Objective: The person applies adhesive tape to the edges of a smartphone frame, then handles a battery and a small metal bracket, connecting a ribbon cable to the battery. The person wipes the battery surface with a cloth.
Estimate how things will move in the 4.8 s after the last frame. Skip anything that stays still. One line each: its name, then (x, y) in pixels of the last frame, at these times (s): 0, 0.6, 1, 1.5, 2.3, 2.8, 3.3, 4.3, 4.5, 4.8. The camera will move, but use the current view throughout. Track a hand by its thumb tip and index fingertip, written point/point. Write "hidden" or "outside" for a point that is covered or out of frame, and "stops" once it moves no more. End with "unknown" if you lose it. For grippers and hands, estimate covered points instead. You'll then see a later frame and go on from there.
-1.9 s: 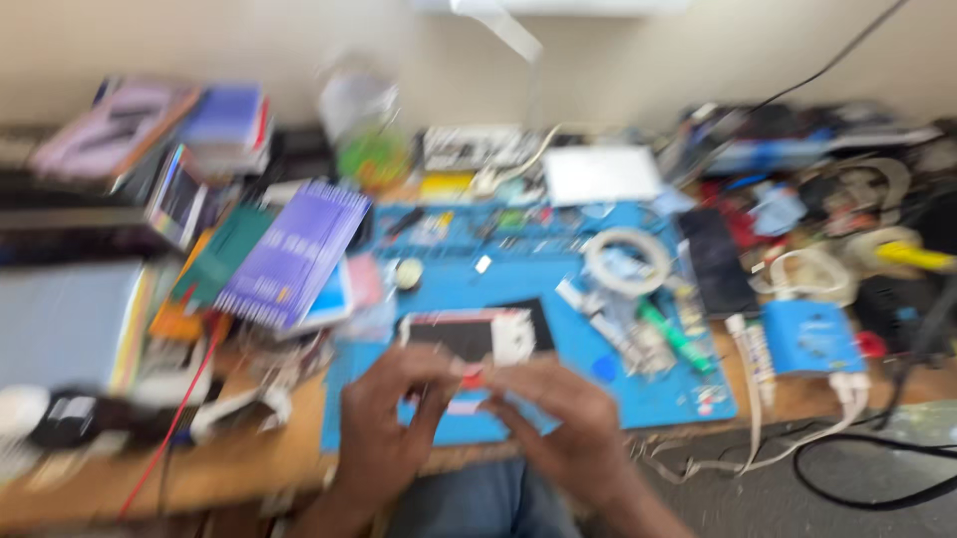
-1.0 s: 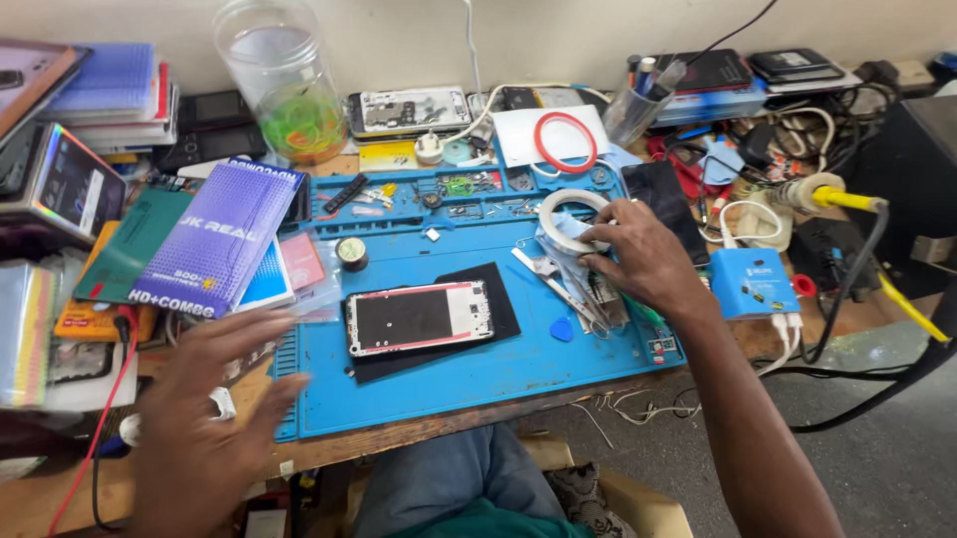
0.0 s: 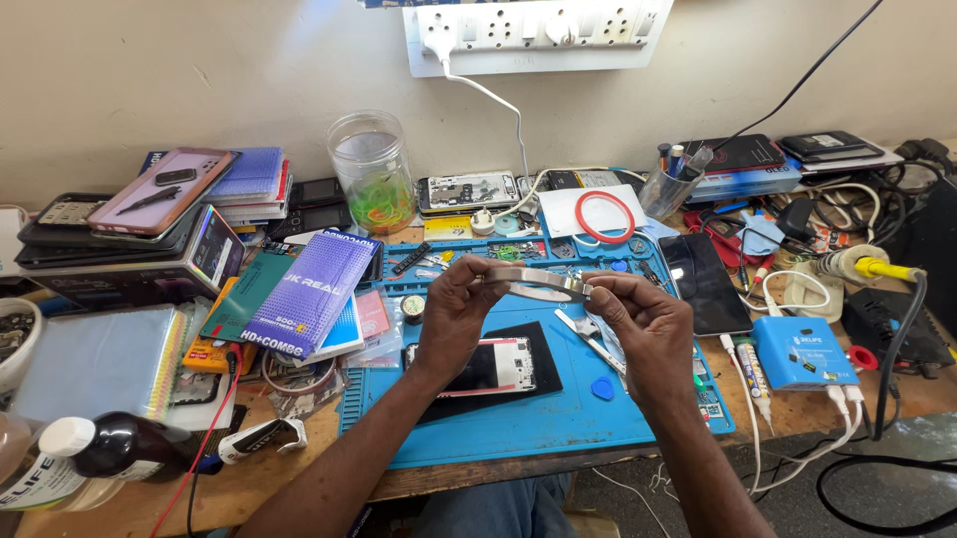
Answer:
silver tape roll: (534, 282) (526, 302) (505, 293) (502, 294) (500, 293) (497, 294) (501, 297) (448, 282) (382, 250) (172, 331)
left hand: (508, 285)/(506, 277) (549, 313)/(545, 273) (520, 294)/(505, 282) (519, 298)/(500, 285) (492, 292)/(479, 287) (515, 302)/(493, 282) (512, 306)/(494, 286) (446, 270)/(427, 263) (376, 245)/(362, 246) (100, 385)/(71, 370)
right hand: (594, 296)/(592, 282) (569, 286)/(569, 289) (536, 280)/(534, 282) (532, 280)/(528, 278) (535, 278)/(531, 280) (527, 281)/(520, 280) (527, 293)/(517, 280) (582, 315)/(582, 304) (552, 383)/(550, 333) (529, 408)/(506, 330)

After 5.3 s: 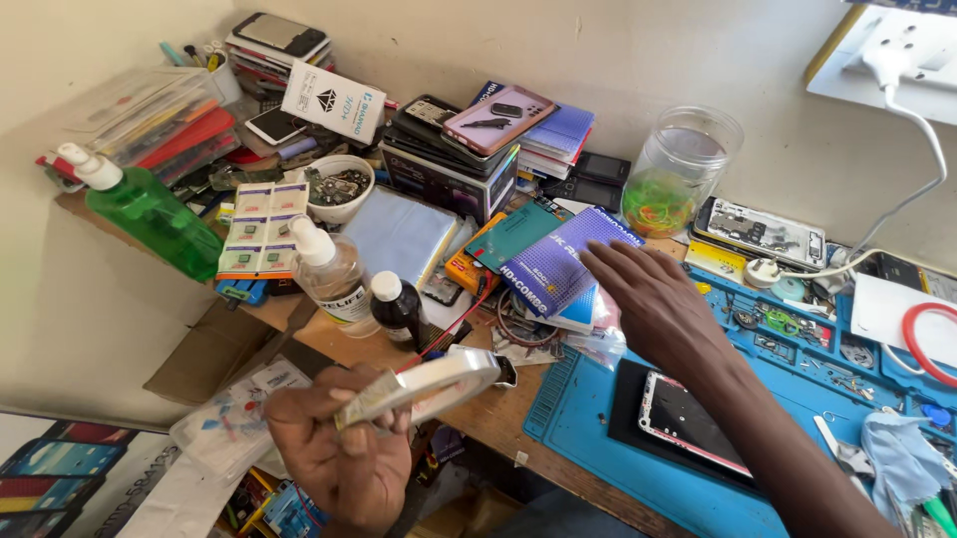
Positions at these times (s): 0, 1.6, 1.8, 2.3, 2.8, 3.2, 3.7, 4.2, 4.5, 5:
silver tape roll: (422, 389) hidden (468, 448) (477, 472) (468, 470) (462, 472) (463, 479) (473, 464) (518, 456) (601, 446)
smartphone frame with red-taped edges: (694, 424) (814, 404) (928, 341) (935, 359) stops
teal-backed phone display panel: (511, 236) (511, 236) (511, 236) (504, 245) (519, 252) (530, 250) (735, 413) (751, 442) stops
purple JK Real package: (571, 259) (595, 271) (595, 271) (583, 280) (605, 283) stops
left hand: (358, 429)/(337, 399) (466, 427)/(463, 399) (412, 447)/(412, 417) (435, 485)/(416, 459) (421, 488)/(408, 460) (415, 492)/(399, 457) (426, 489)/(409, 449) (424, 470)/(441, 431) (491, 474)/(487, 429) (579, 461)/(590, 430)
right hand: (629, 304)/(587, 253) (822, 458)/(835, 378) (930, 397)/outside (557, 241)/(513, 222) (560, 245)/(515, 225) (548, 247)/(522, 220) (710, 395)/(705, 382) (786, 472)/(776, 445) (762, 491)/(743, 443) (804, 505)/(796, 463)

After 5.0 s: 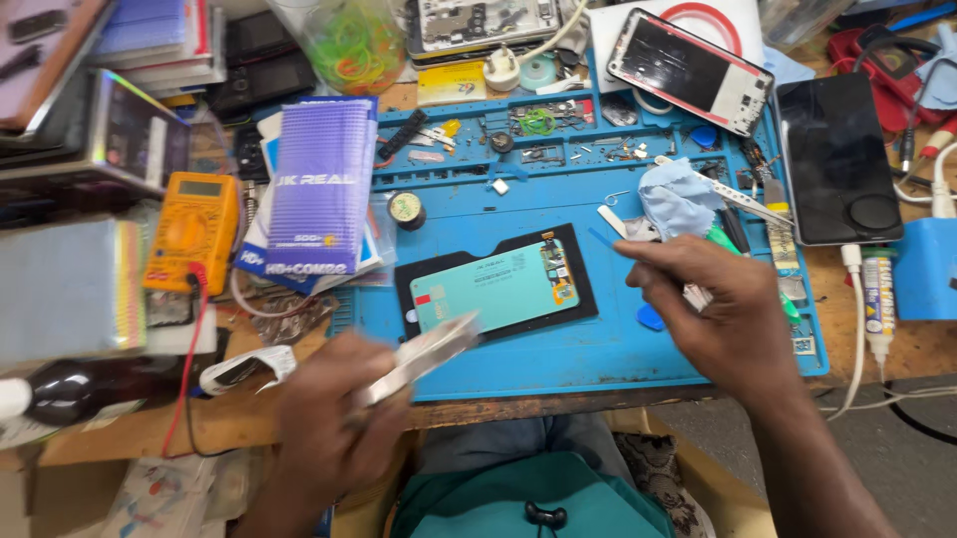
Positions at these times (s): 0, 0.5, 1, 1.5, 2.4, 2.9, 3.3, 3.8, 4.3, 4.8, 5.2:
silver tape roll: (417, 360) (479, 290) (465, 269) (484, 259) (481, 292) (488, 297) (500, 311) (497, 309) (363, 82) (388, 112) (388, 112)
small metal scissors: (714, 284) (714, 284) (709, 281) (706, 280) (628, 284) (592, 294) (589, 296) (589, 281) (618, 238) (590, 247) (711, 267)
short strip of silver tape: hidden hidden hidden hidden hidden hidden hidden (570, 217) (575, 187) (559, 225) (510, 296)
left hand: (405, 386)/(393, 356) (493, 300)/(473, 274) (449, 245)/(470, 238) (452, 242)/(460, 213) (512, 257)/(529, 208) (521, 280)/(543, 220) (535, 297)/(558, 230) (529, 291)/(551, 221) (407, 110)/(424, 65) (579, 198)/(576, 208) (511, 254)/(514, 232)
right hand: (632, 283)/(612, 248) (561, 265)/(549, 261) (643, 207)/(642, 191) (724, 304)/(720, 266) (641, 330)/(617, 248) (598, 341)/(564, 259) (607, 346)/(565, 266) (613, 319)/(568, 265) (618, 272)/(602, 228) (619, 284)/(585, 231) (709, 267)/(712, 218)

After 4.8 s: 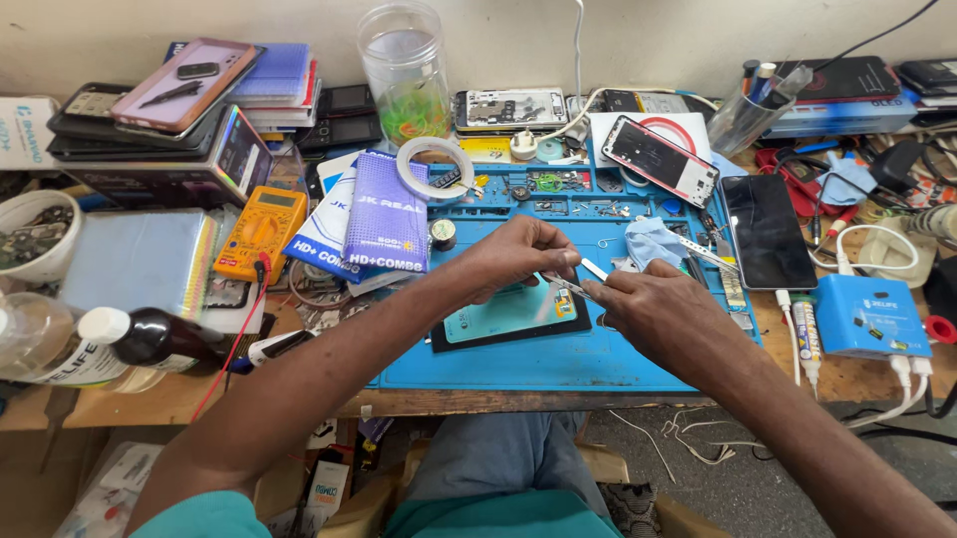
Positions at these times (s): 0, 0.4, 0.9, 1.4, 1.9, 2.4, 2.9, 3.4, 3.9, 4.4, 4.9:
small metal scissors: (586, 293) (682, 324) (694, 310) stops
short strip of silver tape: (559, 278) (515, 333) (513, 350) (548, 358) (548, 368) (536, 352) (531, 343) (530, 344) (529, 341) (530, 344) (538, 362)
left hand: (576, 258)/(573, 268) (519, 297)/(522, 279) (492, 318)/(495, 292) (536, 344)/(539, 332) (539, 347)/(547, 353) (522, 324)/(528, 336) (531, 344)/(531, 328) (530, 346)/(530, 328) (533, 355)/(531, 333) (535, 357)/(534, 336) (529, 343)/(537, 345)
right hand: (608, 330)/(581, 283) (682, 326)/(683, 286) (545, 361)/(519, 342) (554, 356)/(548, 352) (568, 353)/(560, 349) (554, 374)/(546, 371) (553, 371)/(544, 369) (548, 370)/(542, 366) (551, 371)/(544, 369) (557, 370)/(546, 370) (574, 348)/(566, 339)

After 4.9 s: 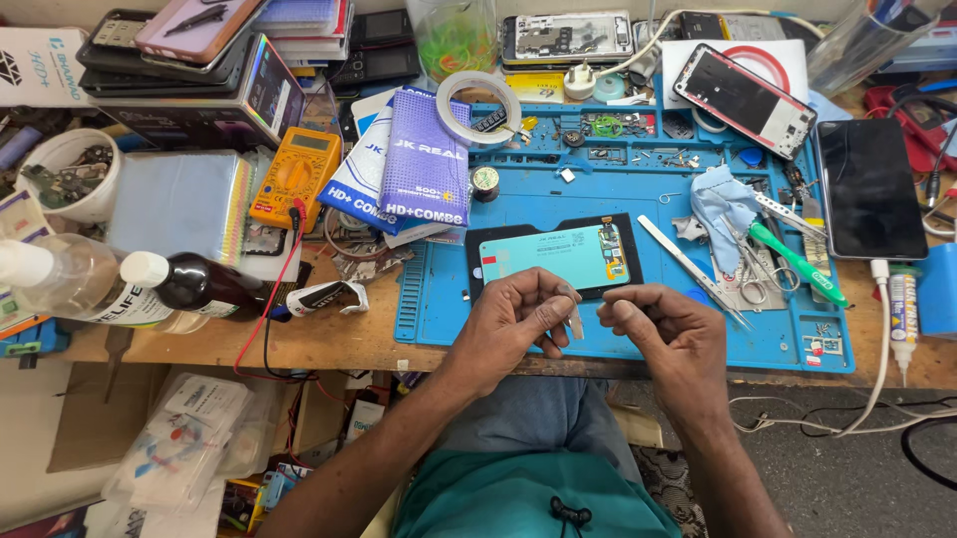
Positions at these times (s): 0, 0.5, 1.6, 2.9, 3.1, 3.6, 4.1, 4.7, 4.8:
short strip of silver tape: (576, 321) (573, 342) (576, 345) (577, 330) (577, 328) (578, 326) (575, 320) (582, 324) (584, 327)
left hand: (568, 302)/(576, 304) (578, 324)/(583, 329) (578, 329)/(581, 332) (570, 319)/(572, 324) (571, 318)/(571, 327) (573, 319)/(572, 325) (572, 314)/(571, 325) (577, 322)/(577, 317) (579, 325)/(580, 316)
right hand: (615, 309)/(607, 299) (596, 322)/(589, 315) (599, 331)/(594, 321) (583, 327)/(592, 312) (584, 330)/(591, 312) (584, 333)/(590, 310) (585, 337)/(586, 317) (594, 331)/(594, 324) (596, 332)/(596, 329)

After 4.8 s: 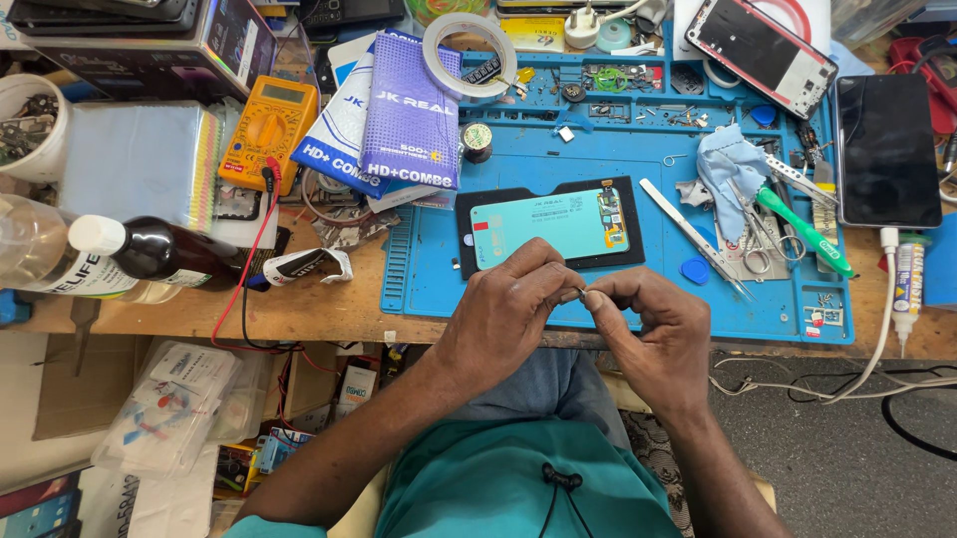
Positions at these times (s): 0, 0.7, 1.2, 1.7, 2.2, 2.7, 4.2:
teal-backed phone display panel: (549, 226) (549, 226) (549, 226) (549, 226) (549, 226) (562, 222) (618, 180)
short strip of silver tape: (580, 293) (572, 294) (549, 264) (578, 276) (573, 272) (670, 245) (661, 97)
white tape backing strip: hidden hidden (666, 291) (698, 219) (698, 219) (698, 219) hidden
left hand: (575, 291)/(576, 282) (563, 292)/(570, 286) (525, 250)/(541, 264) (547, 259)/(555, 268) (545, 256)/(546, 265) (560, 245)/(557, 204) (613, 154)/(633, 79)
right hand: (593, 298)/(592, 295) (582, 296)/(583, 293) (701, 274)/(701, 278) (623, 296)/(604, 261) (604, 292)/(606, 270) (685, 259)/(696, 242) (706, 114)/(686, 92)

